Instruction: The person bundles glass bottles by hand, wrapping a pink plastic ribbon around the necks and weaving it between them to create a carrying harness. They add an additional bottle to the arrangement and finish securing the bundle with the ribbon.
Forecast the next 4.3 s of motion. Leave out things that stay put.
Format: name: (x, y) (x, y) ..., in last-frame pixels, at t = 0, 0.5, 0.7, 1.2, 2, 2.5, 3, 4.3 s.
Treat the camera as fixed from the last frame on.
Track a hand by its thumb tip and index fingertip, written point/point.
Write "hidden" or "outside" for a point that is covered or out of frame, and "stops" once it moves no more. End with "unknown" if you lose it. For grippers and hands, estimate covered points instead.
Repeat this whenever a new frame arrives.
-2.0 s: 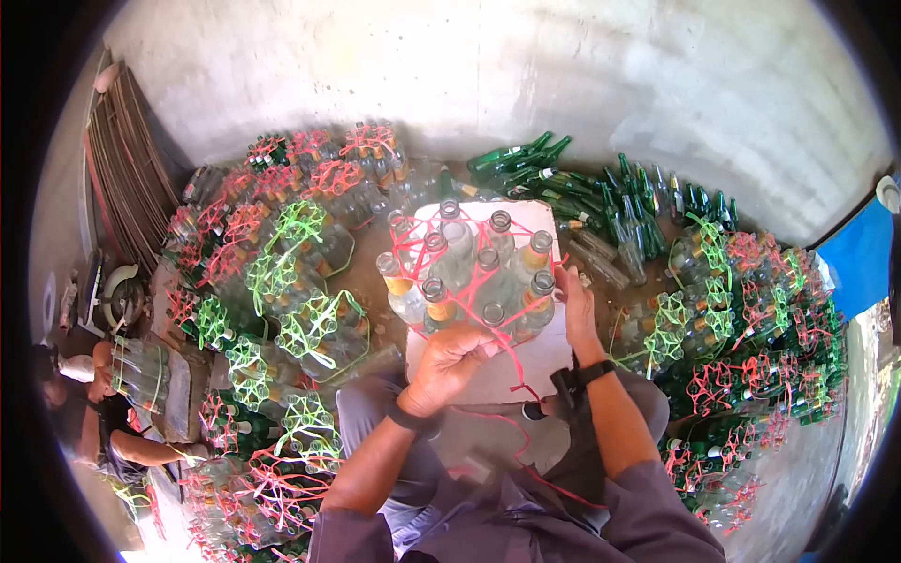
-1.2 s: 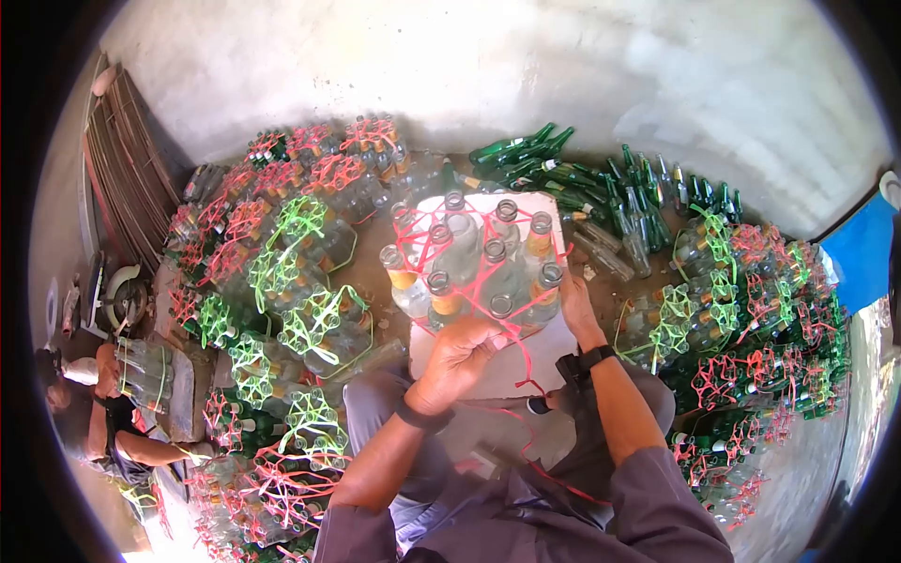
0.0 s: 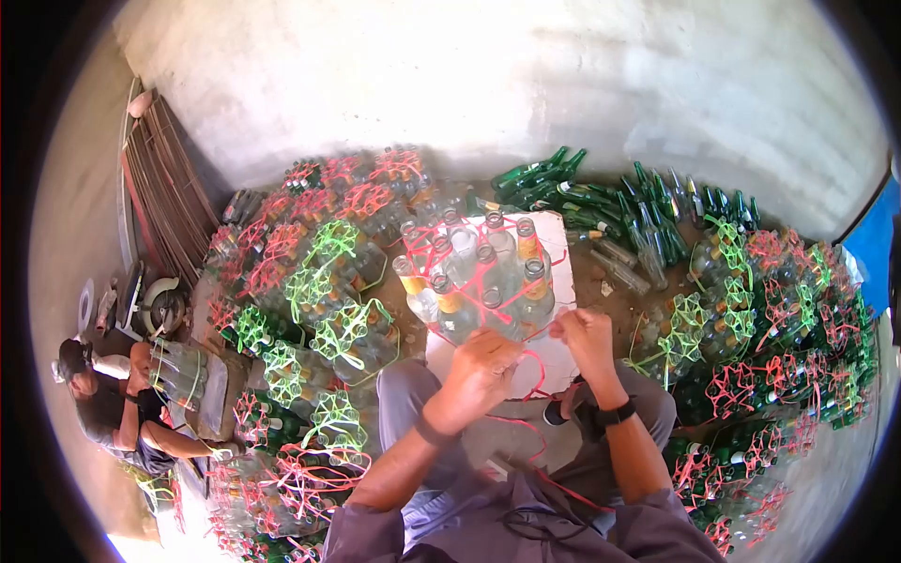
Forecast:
pink plastic ribbon: (521, 346) (485, 325) (485, 327) (489, 322) (498, 304) (481, 302) (488, 314) (470, 329)
left hand: (516, 360)/(519, 355) (499, 387)/(511, 373) (488, 396)/(504, 381) (485, 320)/(470, 264) (494, 322)/(483, 272) (487, 325)/(478, 293) (485, 327)/(475, 305) (463, 309)/(477, 292)
right hand: (559, 313)/(552, 326) (486, 327)/(476, 333) (487, 326)/(482, 331) (489, 328)/(488, 341) (499, 287)/(499, 291) (484, 308)/(495, 312) (501, 337)/(499, 328) (469, 356)/(477, 356)

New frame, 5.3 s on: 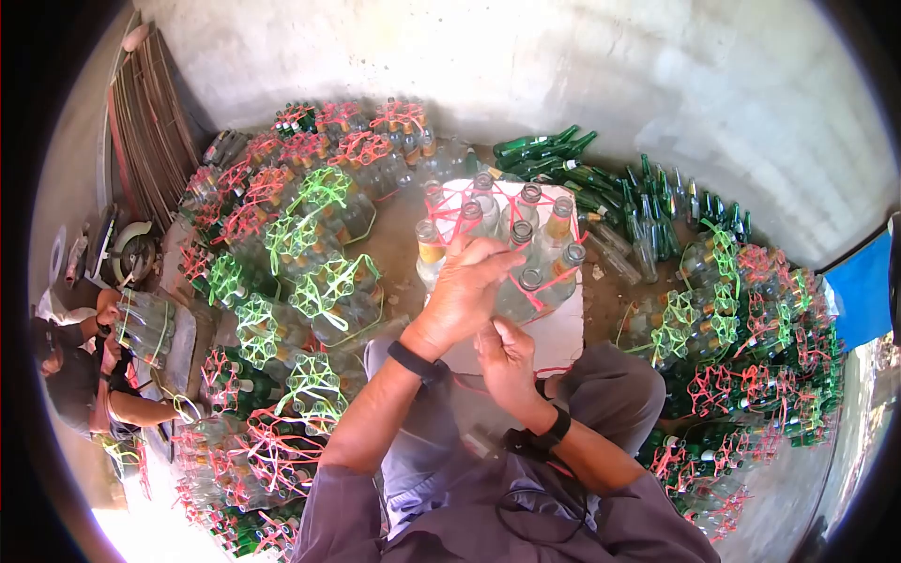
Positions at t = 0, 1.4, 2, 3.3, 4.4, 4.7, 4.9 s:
bundle of clear glass bottles: (501, 253) (506, 254) (532, 255) (562, 260) (538, 250) (529, 249) (529, 250)
pink plastic ribbon: (493, 318) (548, 282) (550, 283) (561, 286) (541, 260) stops
left hand: (496, 276)/(519, 260) (500, 281)/(524, 257) (542, 287)/(558, 246) (537, 291)/(592, 256) (508, 218)/(517, 220) (509, 210)/(515, 212) (522, 211)/(523, 213)
right hand: (484, 324)/(479, 339) (551, 290)/(558, 292) (551, 295)/(549, 293) (560, 299)/(558, 298) (561, 289)/(565, 290) (554, 282)/(556, 287) (557, 279)/(558, 292)

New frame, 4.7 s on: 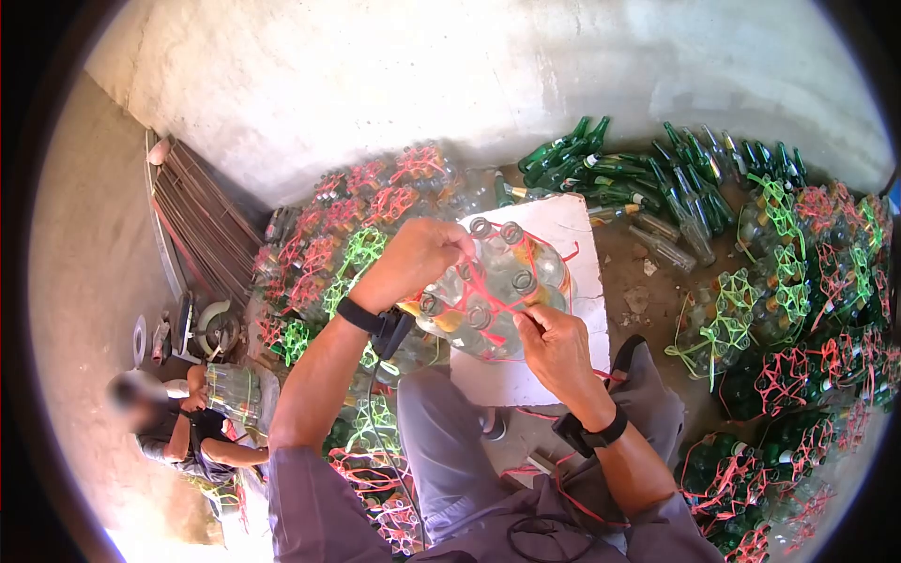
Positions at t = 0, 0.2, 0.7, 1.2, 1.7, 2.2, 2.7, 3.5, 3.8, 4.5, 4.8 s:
bundle of clear glass bottles: (489, 289) (490, 289) (491, 292) (486, 301) (466, 304) (458, 299) (475, 295) (484, 281) (481, 277) (489, 276) (489, 277)
pink plastic ribbon: (491, 298) (493, 299) (511, 309) (529, 317) (538, 318) (533, 261) (539, 268) (523, 294) (520, 291) stops
left hand: (457, 256)/(465, 256) (471, 253)/(477, 253) (465, 261)/(478, 257) (495, 328)/(493, 270) (492, 325)/(484, 278) (490, 326)/(481, 280) (436, 370)/(396, 328) (442, 288)/(423, 250) (411, 293)/(403, 268) (495, 301)/(509, 253) (499, 298)/(516, 246)
right hand: (519, 318)/(525, 321) (518, 314)/(526, 326) (542, 324)/(550, 343) (550, 327)/(558, 343) (560, 337)/(578, 343) (531, 256)/(547, 262) (542, 268)/(541, 274) (533, 296)/(538, 303) (530, 294)/(530, 300) (517, 284)/(529, 306) (512, 291)/(532, 313)

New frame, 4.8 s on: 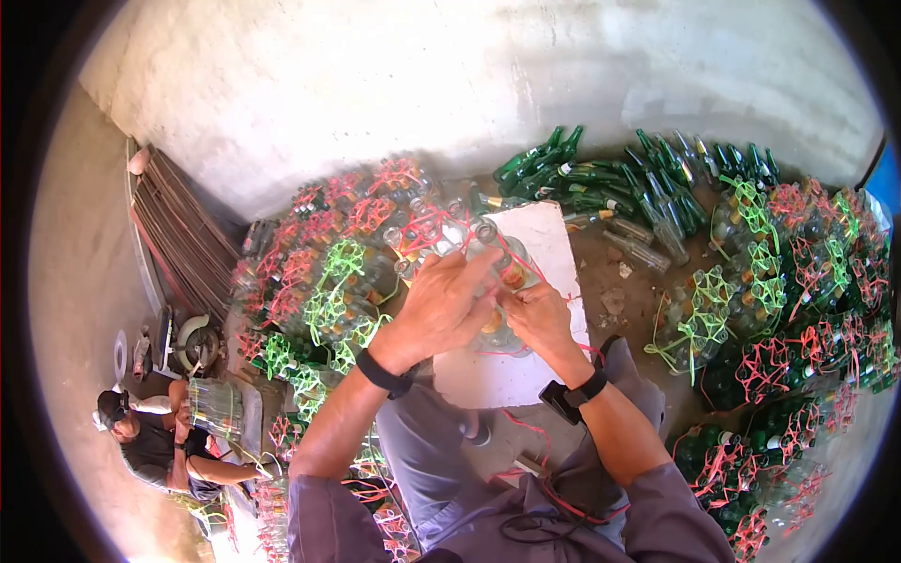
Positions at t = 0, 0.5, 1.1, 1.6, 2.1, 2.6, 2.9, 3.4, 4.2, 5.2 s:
bundle of clear glass bottles: (473, 279) (475, 280) (472, 282) (466, 284) (467, 284) (469, 282) (471, 283) (477, 285) (460, 284) (454, 286)
pink plastic ribbon: (500, 287) (502, 292) (479, 291) (474, 295) (465, 290) (473, 283) (476, 286) (505, 295) (516, 277) (530, 261)
left hand: (483, 299)/(498, 249) (494, 297)/(497, 254) (441, 292)/(454, 272) (438, 293)/(430, 286) (423, 279)/(423, 275) (432, 250)/(437, 248) (435, 254)/(445, 250) (493, 307)/(477, 256) (488, 316)/(468, 259) (486, 317)/(465, 263)
right hand: (494, 294)/(514, 315) (498, 293)/(528, 329) (501, 298)/(533, 317) (508, 302)/(518, 301) (499, 302)/(503, 298) (503, 297)/(509, 305) (502, 297)/(505, 304) (524, 300)/(539, 320) (543, 280)/(560, 284) (529, 253)/(526, 265)

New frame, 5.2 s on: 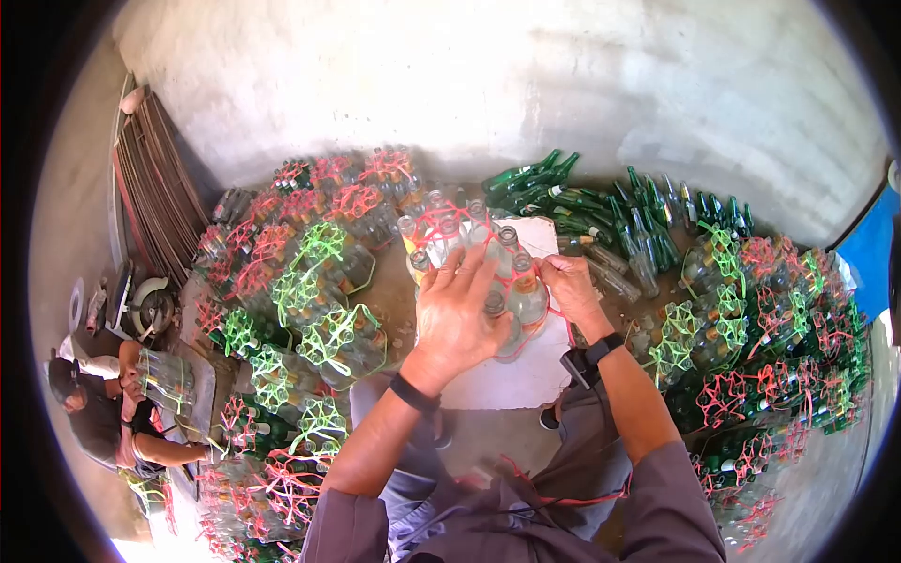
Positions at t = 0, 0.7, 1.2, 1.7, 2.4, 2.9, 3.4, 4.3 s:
bundle of clear glass bottles: (476, 281) (480, 280) (479, 267) stops
pink plastic ribbon: (536, 270) (527, 276) (516, 290) (518, 283) (526, 277) (522, 273) (521, 272) (506, 281)
left hand: (501, 316)/(492, 261) (477, 323)/(436, 295) (422, 275)/(427, 255) (430, 299)/(428, 276) (503, 278)/(502, 269) (502, 274)/(499, 272) (502, 269)/(498, 263) (500, 276)/(498, 273)
right hand: (537, 262)/(531, 273) (540, 276)/(535, 284) (524, 304)/(517, 314) (534, 293)/(527, 305) (546, 283)/(539, 297) (535, 281)/(529, 274) (536, 275)/(534, 282) (496, 281)/(523, 296)

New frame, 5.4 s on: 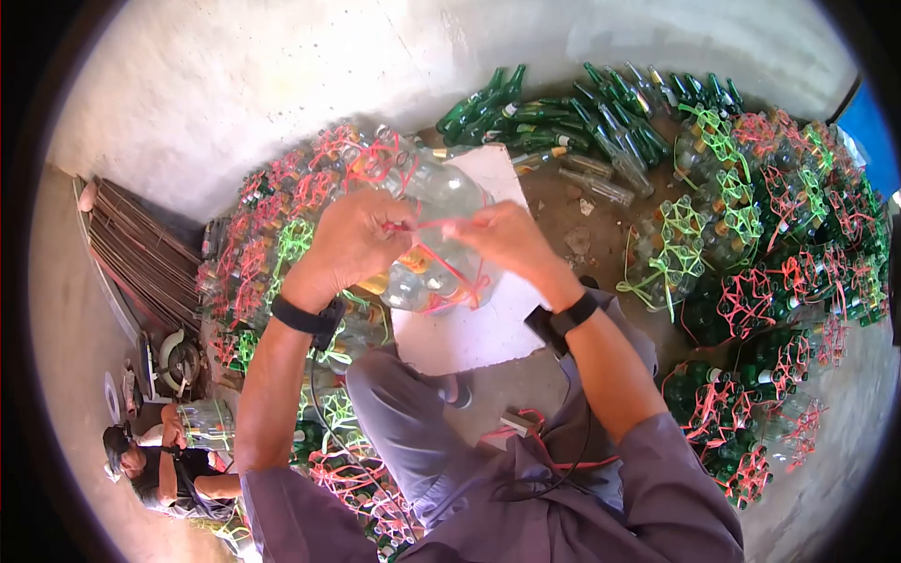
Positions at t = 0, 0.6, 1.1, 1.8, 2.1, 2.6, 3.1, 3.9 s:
bundle of clear glass bottles: (418, 225) (410, 231) (405, 232) (398, 231) (399, 225) (411, 224) (409, 227) (393, 225)
pink plastic ribbon: (427, 225) (484, 232) (472, 213) (476, 255) (457, 244) (460, 247) (455, 249) (423, 248)
left hand: (410, 240)/(402, 234) (419, 214)/(413, 221) (408, 204)/(403, 206) stops
right hand: (448, 232)/(472, 245) (559, 227)/(577, 243) (572, 181)/(552, 205) (578, 211)/(592, 211) (477, 214)/(489, 213) (490, 215)/(485, 218) (482, 213)/(487, 228) (423, 227)/(436, 155)

